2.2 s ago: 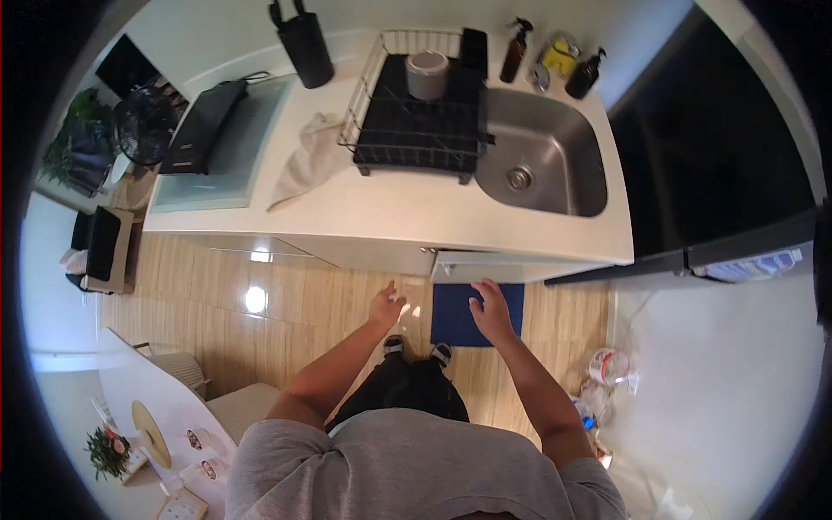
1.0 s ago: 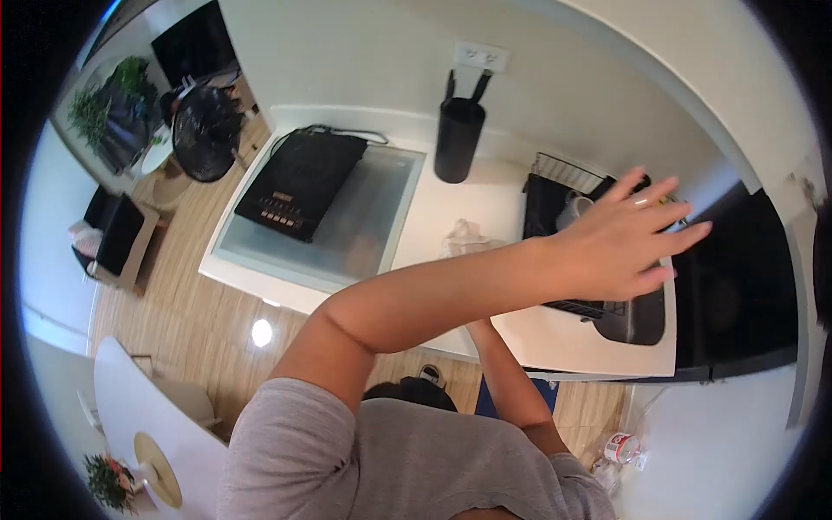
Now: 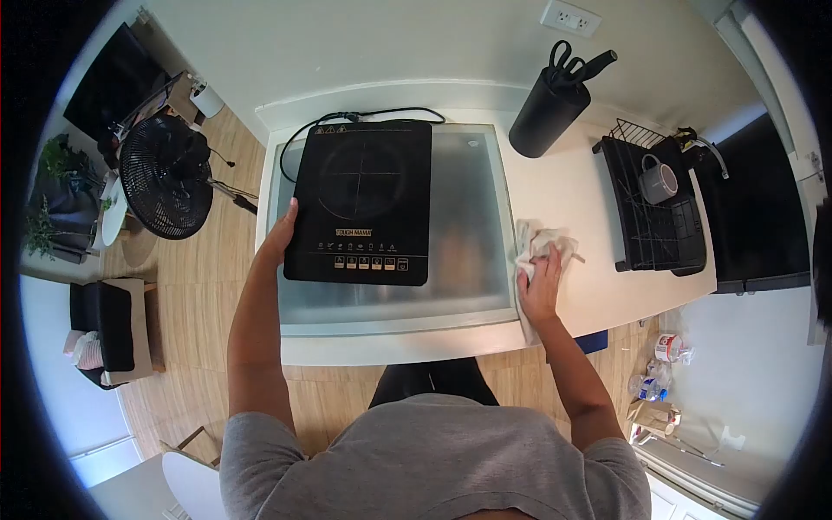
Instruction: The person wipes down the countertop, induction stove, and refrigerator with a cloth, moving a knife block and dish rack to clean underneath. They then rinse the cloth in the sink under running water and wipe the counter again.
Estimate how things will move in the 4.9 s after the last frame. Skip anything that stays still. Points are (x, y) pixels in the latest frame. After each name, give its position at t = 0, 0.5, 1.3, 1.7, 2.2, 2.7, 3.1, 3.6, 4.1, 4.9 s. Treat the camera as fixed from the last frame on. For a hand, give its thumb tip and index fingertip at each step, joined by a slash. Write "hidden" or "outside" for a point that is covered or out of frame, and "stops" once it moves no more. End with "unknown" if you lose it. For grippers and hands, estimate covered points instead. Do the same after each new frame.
white cleaning cloth: (539, 251) (497, 192) (489, 148) (309, 138) (377, 132) (360, 112) (462, 120) (486, 189) (310, 301) (526, 275)
black induction stove: (360, 201) (372, 216) (377, 267) (371, 261) (363, 256) (365, 255) (371, 259) (376, 222) (376, 209) (376, 209)
left hand: (294, 197)/(309, 212) (298, 205)/(291, 195) (416, 180)/(394, 174) (378, 188)/(363, 159) (275, 329)/(265, 312) (337, 363)/(300, 357) (340, 360)/(314, 360) (350, 309)/(343, 301) (255, 341)/(244, 323) (260, 317)/(261, 296)
right hand: (522, 272)/(530, 260) (484, 210)/(485, 181) (475, 157)/(473, 134) (309, 140)/(299, 135) (386, 123)/(365, 119) (349, 116)/(337, 115) (453, 127)/(439, 115) (465, 203)/(460, 173) (290, 322)/(282, 290) (508, 280)/(523, 258)

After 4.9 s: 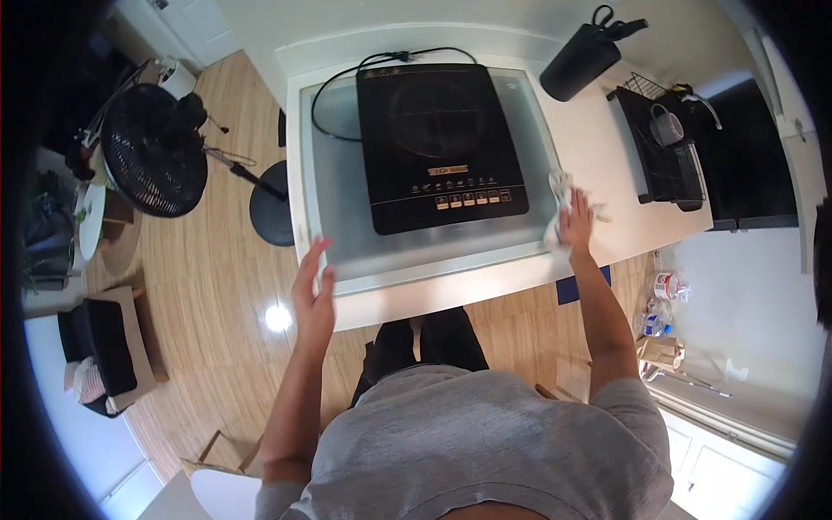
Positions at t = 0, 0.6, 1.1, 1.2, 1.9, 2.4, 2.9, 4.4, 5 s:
white cleaning cloth: (564, 208) (548, 167) (526, 142) (533, 152) (463, 99) (456, 89) (470, 100) (405, 116) (491, 138)
black induction stove: (438, 143) (442, 141) (435, 148) (435, 153) (437, 162) (438, 152) stops
left hand: (329, 268)/(327, 243) (458, 162)/(433, 124) (386, 170)/(371, 159) (386, 178)/(371, 167) (386, 190)/(368, 178) (385, 177)/(370, 165) (386, 166)/(369, 156) (383, 180)/(332, 169) (378, 179)/(333, 166)
right hand: (561, 209)/(571, 188) (545, 171)/(548, 148) (515, 147)/(510, 130) (520, 164)/(516, 145) (472, 111)/(462, 93) (458, 101)/(453, 86) (478, 114)/(471, 92) (402, 119)/(390, 100) (488, 150)/(490, 115)

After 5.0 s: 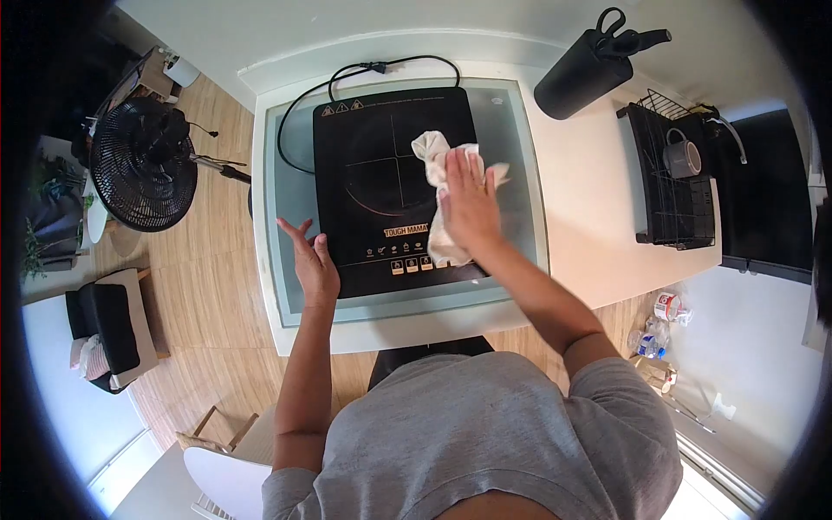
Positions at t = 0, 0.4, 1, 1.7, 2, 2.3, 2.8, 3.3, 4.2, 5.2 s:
white cleaning cloth: (449, 182) (408, 129) (447, 133) (352, 309) (511, 161) (598, 262) (484, 95) (601, 205) (591, 163) (584, 131)
black induction stove: (400, 190) (400, 191) (400, 192) (407, 171) (398, 168) (398, 189) (393, 203) (394, 203) (418, 190) (418, 190)
black knife block: (581, 77) (581, 77) (581, 77) (581, 77) (581, 77) (581, 77) (581, 77) (581, 77) (583, 74) (603, 82)
left hand: (321, 231)/(277, 219) (320, 232)/(289, 213) (323, 231)/(300, 222) (337, 197)/(345, 200) (325, 188)/(341, 196) (334, 228)/(339, 220) (345, 254)/(338, 238) (329, 237)/(305, 216) (617, 93)/(564, 25) (637, 107)/(590, 28)
right hand: (444, 194)/(449, 155) (399, 125)/(399, 98) (454, 125)/(446, 97) (329, 301)/(315, 283) (481, 164)/(489, 143) (587, 257)/(605, 243) (473, 100)/(463, 81) (593, 224)/(602, 206) (599, 179)/(598, 153) (584, 130)/(579, 112)

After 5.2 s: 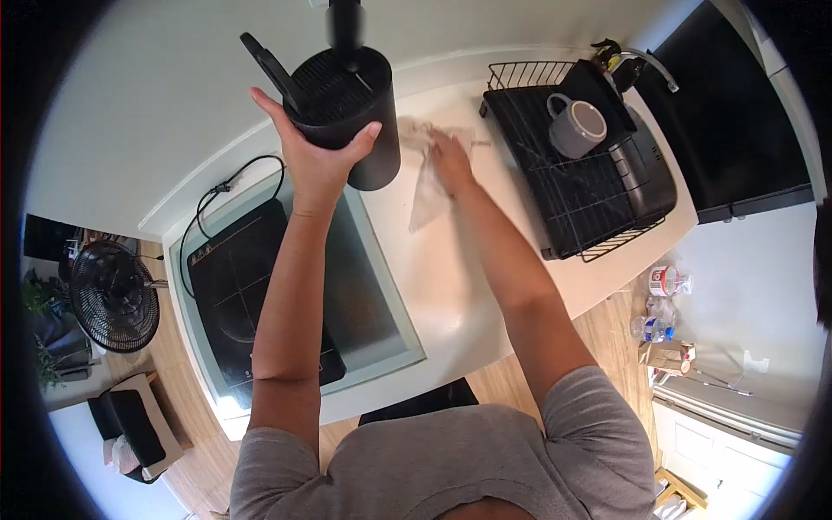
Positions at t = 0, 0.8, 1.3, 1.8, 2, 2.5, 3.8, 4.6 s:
white cleaning cloth: (429, 159) (526, 305) (596, 277) (685, 202) (616, 260) (607, 241) (622, 109) (648, 252)
black knife block: (348, 117) (404, 152) (370, 202) stops
black dish rack with mug: (572, 159) (572, 159) (572, 159) (574, 168) (571, 182) (548, 236) (568, 183) (576, 217)
left hand: (376, 127)/(254, 96) (431, 159)/(328, 119) (425, 197)/(353, 177) (550, 178)/(537, 173) (544, 201)/(527, 184) (512, 283)/(490, 256) (552, 228)/(528, 214) (550, 231)/(519, 229)
right hand: (427, 157)/(415, 139) (538, 329)/(545, 304) (574, 287)/(577, 262) (687, 230)/(691, 211) (626, 272)/(622, 256) (624, 258)/(620, 236) (629, 110)/(628, 101) (649, 282)/(651, 256)

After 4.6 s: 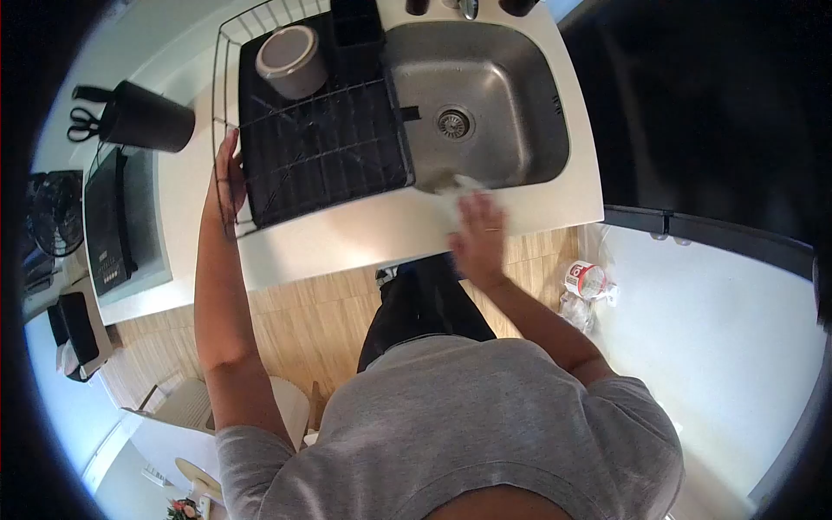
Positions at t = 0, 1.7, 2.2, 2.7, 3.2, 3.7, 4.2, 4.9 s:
white cleaning cloth: (462, 192) hidden (594, 61) (602, 125) (634, 130) (758, 176) (549, 192) (528, 190)
black dish rack with mug: (316, 120) (311, 93) stops
left hand: (230, 134)/(249, 131) (414, 217)/(411, 191) (413, 215)/(398, 191) (412, 213)/(402, 188) (417, 223)/(412, 193) (373, 251)/(370, 226) unknown

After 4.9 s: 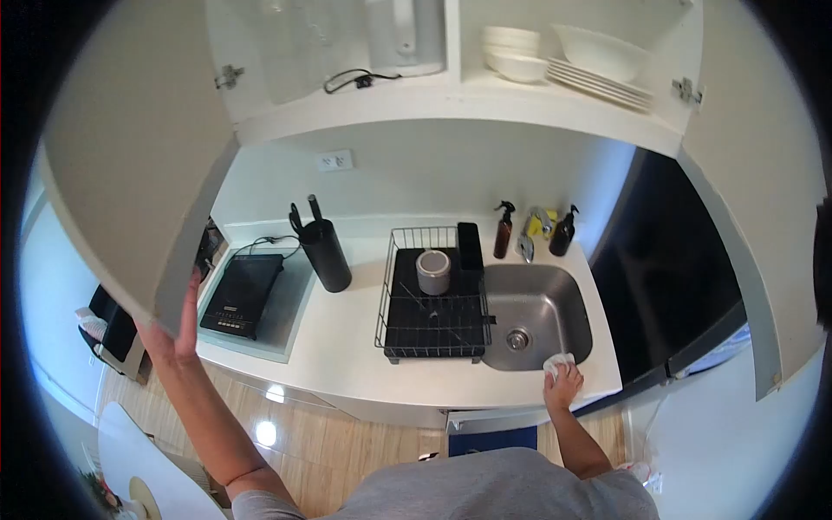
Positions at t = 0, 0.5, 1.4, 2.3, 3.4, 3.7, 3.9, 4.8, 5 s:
white cleaning cloth: (559, 365) (537, 363) (543, 304) (526, 327) (524, 306) (523, 303) (527, 318) (534, 329) (525, 333)
dark soap pump bottle: (563, 234) (563, 234) (563, 234) (556, 302) (553, 299) (553, 299) (554, 301) stops
left hand: (138, 274)/(148, 248) (105, 303)/(110, 272) (538, 289)/(540, 290) (517, 306)/(528, 306) (516, 290)/(526, 291) (513, 282)/(523, 283) (512, 300)/(521, 302) (526, 318)/(536, 320) (516, 318)/(526, 320)
right hand: (549, 376)/(558, 366) (557, 330)/(561, 342) (568, 244)/(575, 241) (551, 303)/(562, 292) (528, 249)/(527, 258) (525, 267)/(526, 281) (516, 289)/(519, 300) (551, 285)/(549, 294) (549, 285)/(546, 298)

